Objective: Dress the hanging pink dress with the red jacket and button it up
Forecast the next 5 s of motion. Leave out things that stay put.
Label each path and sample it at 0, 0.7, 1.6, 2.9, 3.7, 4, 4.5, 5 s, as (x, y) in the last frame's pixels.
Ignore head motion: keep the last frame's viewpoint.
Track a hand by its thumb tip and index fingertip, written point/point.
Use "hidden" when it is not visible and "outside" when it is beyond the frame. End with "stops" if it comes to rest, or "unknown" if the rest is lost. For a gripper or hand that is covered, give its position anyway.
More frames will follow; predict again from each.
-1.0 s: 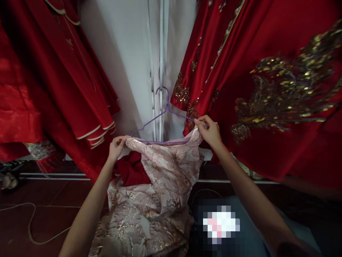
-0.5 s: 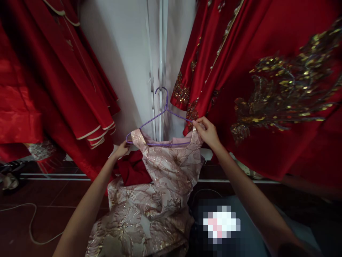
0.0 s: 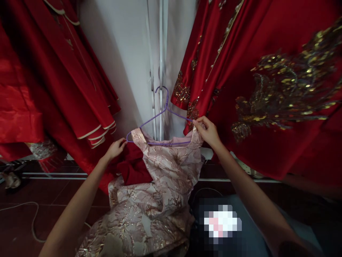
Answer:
red jacket: (131, 166) (140, 152) (144, 145) (159, 135) (160, 132) (160, 137) stops
pink brocade dress: (155, 196) (157, 196) (149, 201) stops
left hand: (128, 141)/(128, 142) (148, 119)/(146, 122) (146, 125)/(146, 129) (151, 132)/(149, 131) (144, 136)/(142, 132) (165, 146)/(165, 142) (159, 149)/(158, 147) (161, 151)/(163, 148)
right hand: (195, 122)/(196, 125) (186, 125)/(194, 134) (172, 125)/(172, 118) (187, 135)/(191, 133) (174, 145)/(173, 143) (172, 143)/(170, 144) (167, 150)/(168, 145) (166, 149)/(164, 143)

